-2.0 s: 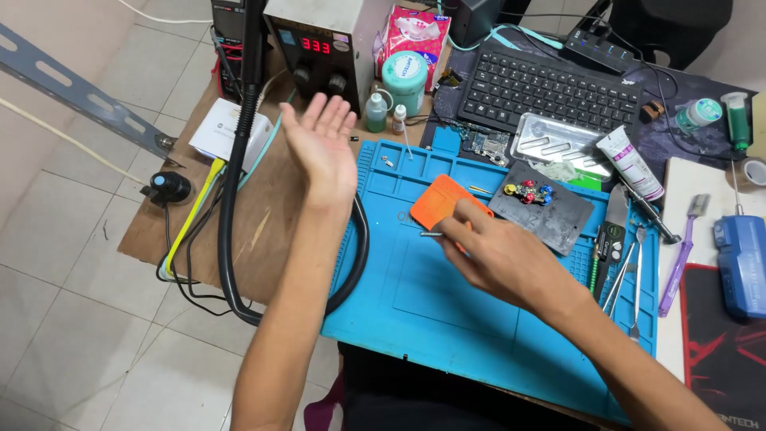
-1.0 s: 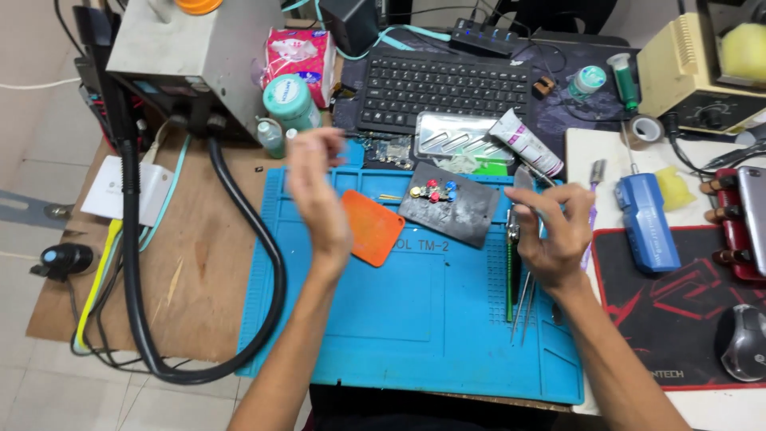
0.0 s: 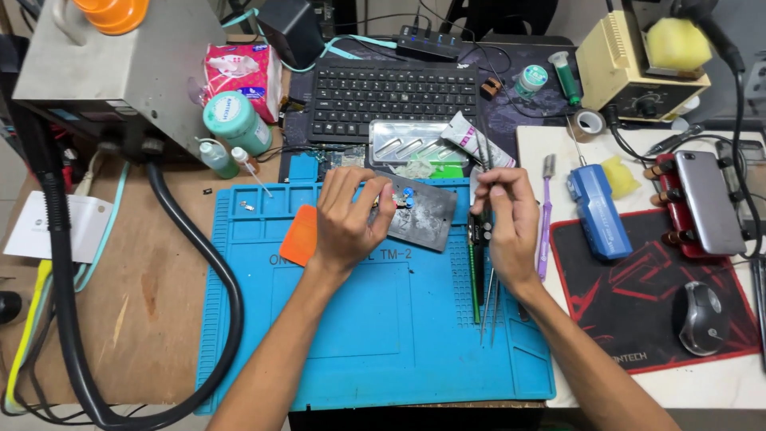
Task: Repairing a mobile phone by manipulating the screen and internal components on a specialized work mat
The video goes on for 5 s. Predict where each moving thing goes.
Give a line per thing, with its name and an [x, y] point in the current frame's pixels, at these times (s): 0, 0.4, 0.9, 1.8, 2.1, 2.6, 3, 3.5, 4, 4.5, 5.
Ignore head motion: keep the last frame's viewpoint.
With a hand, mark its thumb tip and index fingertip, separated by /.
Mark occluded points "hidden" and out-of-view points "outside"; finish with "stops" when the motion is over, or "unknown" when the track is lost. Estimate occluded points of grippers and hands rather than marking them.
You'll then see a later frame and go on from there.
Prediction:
black tweezers: [486, 168] [454, 189] [451, 203] [426, 234] [433, 232] [436, 221] [421, 224] [419, 228] [414, 215] [422, 206] [444, 204]
blue magnetic pin: [409, 201] [409, 201] [409, 201] [409, 201] [418, 194] [422, 188] stops
red magnetic pin: [391, 203] [391, 203] [391, 203] [391, 203] [391, 203] [391, 203] [391, 203] [385, 209] [377, 218] stops
small circuit board: [399, 201] [399, 201] [399, 201] [399, 201] [399, 201] [399, 201] [399, 201] [391, 210] [383, 217] stops
left hand: [387, 184]/[388, 187] [393, 188]/[397, 190] [372, 175]/[377, 181] [366, 169]/[371, 177] [366, 168]/[370, 178] [362, 167]/[367, 175] [364, 166]/[368, 175] [362, 166]/[366, 174] [361, 166]/[367, 175] [359, 166]/[364, 173] [322, 149]/[328, 163]
right hand: [499, 185]/[479, 178] [459, 199]/[461, 167] [448, 207]/[446, 194] [425, 239]/[429, 238] [432, 235]/[437, 237] [437, 225]/[441, 223] [425, 232]/[428, 232] [426, 234]/[430, 239] [423, 221]/[425, 221] [432, 214]/[432, 207] [420, 242]/[456, 222]

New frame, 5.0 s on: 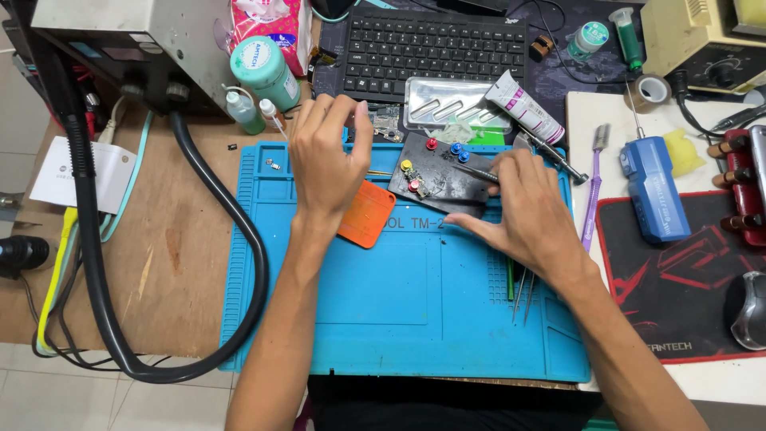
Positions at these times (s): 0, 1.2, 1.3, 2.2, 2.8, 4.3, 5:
black tweezers: [483, 175] [474, 167] [476, 165] [333, 158] [448, 147] hidden hidden
orange square pad: [360, 212] [280, 169] [278, 171] hidden hidden hidden hidden
dark metal board-holder plate: [443, 176] [447, 176] [445, 175] [311, 171] [290, 173] stops
blue magnetic pin: [456, 148] [451, 155] [445, 154] [286, 145] hidden [306, 139] [306, 139]
blue magnetic pin: [463, 156] [467, 158] [463, 155] [309, 147] hidden [315, 146] [315, 146]
red magnetic pin: [431, 144] [425, 150] [420, 150] [261, 144] hidden [282, 137] [282, 137]
red magnetic pin: [414, 184] [410, 185] [408, 185] [261, 183] stops
yellow magnetic pin: [406, 165] [406, 165] [403, 165] [255, 165] stops
small circuit board: [416, 183] [416, 184] [415, 183] [269, 182] stops
left hand: [360, 105]/[364, 122] [276, 124]/[275, 123] [278, 132]/[276, 128] [161, 100]/[181, 93] [304, 96]/[321, 85] [465, 179]/[485, 174] [465, 180]/[484, 178]
right hand: [454, 215]/[496, 195] [458, 221]/[482, 182] [459, 219]/[485, 184] [316, 217]/[327, 153] [425, 169]/[447, 164] [455, 175]/[453, 167] [450, 194]/[459, 193]

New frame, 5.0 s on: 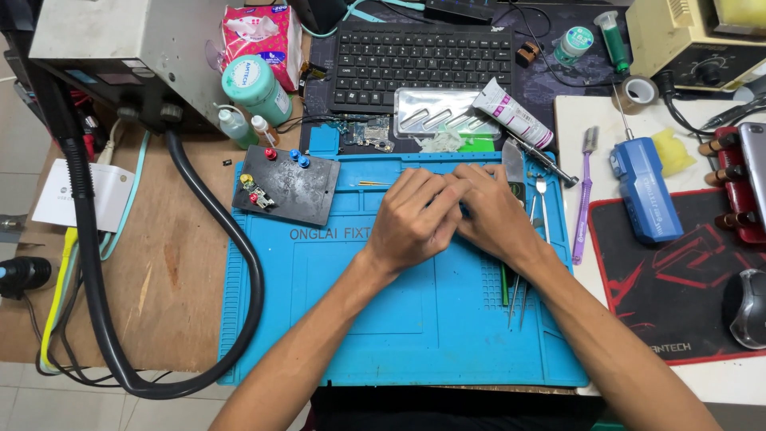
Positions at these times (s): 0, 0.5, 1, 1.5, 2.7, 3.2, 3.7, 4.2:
left hand: [451, 189]/[470, 186] [456, 195]/[472, 192] [457, 195]/[476, 189] [459, 195]/[470, 198] [464, 199]/[470, 205] [466, 201]/[472, 206] stops
right hand: [442, 201]/[451, 200] [439, 206]/[450, 199] [438, 209]/[448, 196] [436, 210]/[449, 199] [440, 209]/[449, 197] [444, 208]/[451, 198] [451, 218]/[453, 204] [454, 215]/[455, 203]

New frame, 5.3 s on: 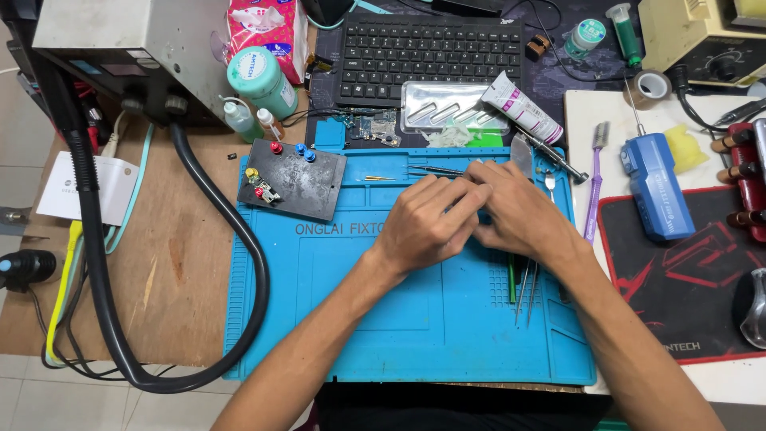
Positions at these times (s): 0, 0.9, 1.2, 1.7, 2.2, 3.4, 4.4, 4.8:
left hand: [472, 197]/[489, 191] [472, 199]/[494, 188] [476, 201]/[492, 193] [478, 202]/[492, 194] [476, 202]/[490, 199] [477, 204]/[484, 205] [456, 186]/[477, 181] [469, 186]/[481, 174]
right hand: [466, 216]/[468, 202] [464, 213]/[467, 196] [459, 207]/[460, 191] [469, 207]/[467, 199] [451, 210]/[459, 198] [451, 210]/[453, 189] [484, 180]/[465, 174] [477, 167]/[466, 152]

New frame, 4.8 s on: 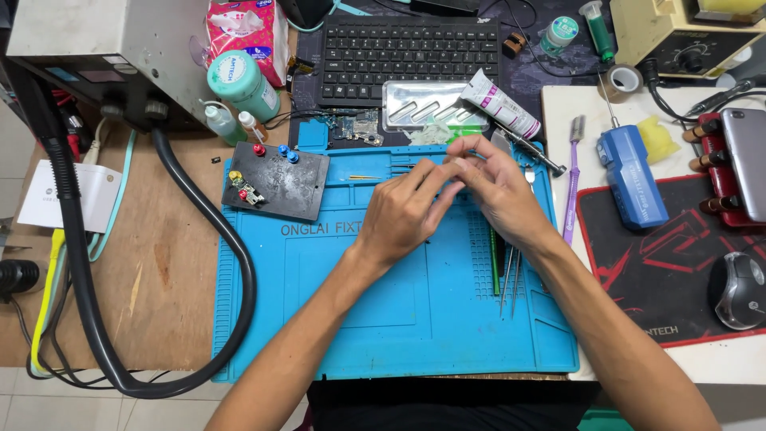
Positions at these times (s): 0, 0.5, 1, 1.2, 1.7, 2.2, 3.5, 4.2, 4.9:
black tweezers: [427, 165] [427, 165] [427, 165] [427, 165] [427, 165] [427, 165] hidden [442, 159] [457, 149]
left hand: [452, 180]/[462, 168] [444, 171]/[445, 175] [416, 181]/[419, 182] [411, 197]/[419, 189] [412, 189]/[410, 195] [338, 260]/[322, 266] [447, 165]/[444, 166] [426, 163]/[423, 160] [455, 167]/[453, 160]
right hand: [460, 161]/[450, 148] [456, 159]/[457, 146] [453, 177]/[449, 179] [454, 183]/[452, 183] [460, 198]/[455, 197] [454, 201]/[456, 194] [449, 200]/[451, 202] [460, 166]/[460, 159] [456, 162]/[450, 147]

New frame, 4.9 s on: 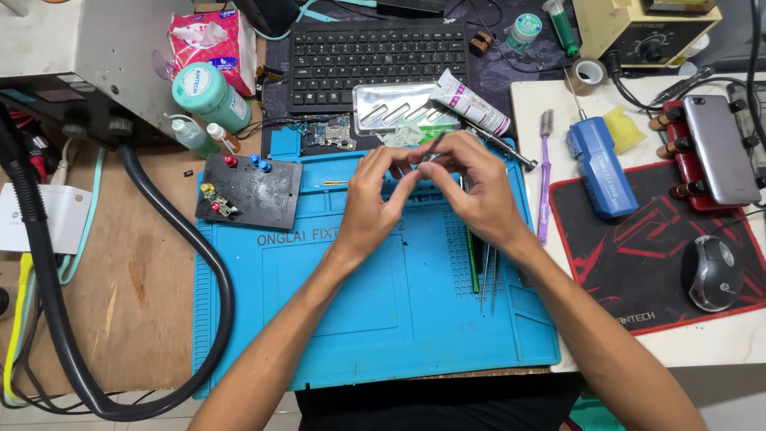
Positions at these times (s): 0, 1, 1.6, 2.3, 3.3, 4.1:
left hand: [423, 169]/[421, 163] [403, 158]/[408, 169] [407, 161]/[414, 171] [409, 161]/[415, 173] [412, 165]/[417, 176] [417, 168]/[420, 176]
right hand: [423, 165]/[416, 150] [421, 184]/[421, 173] [426, 178]/[427, 166] [425, 182]/[426, 172] [423, 181]/[426, 170] [429, 170]/[432, 161]

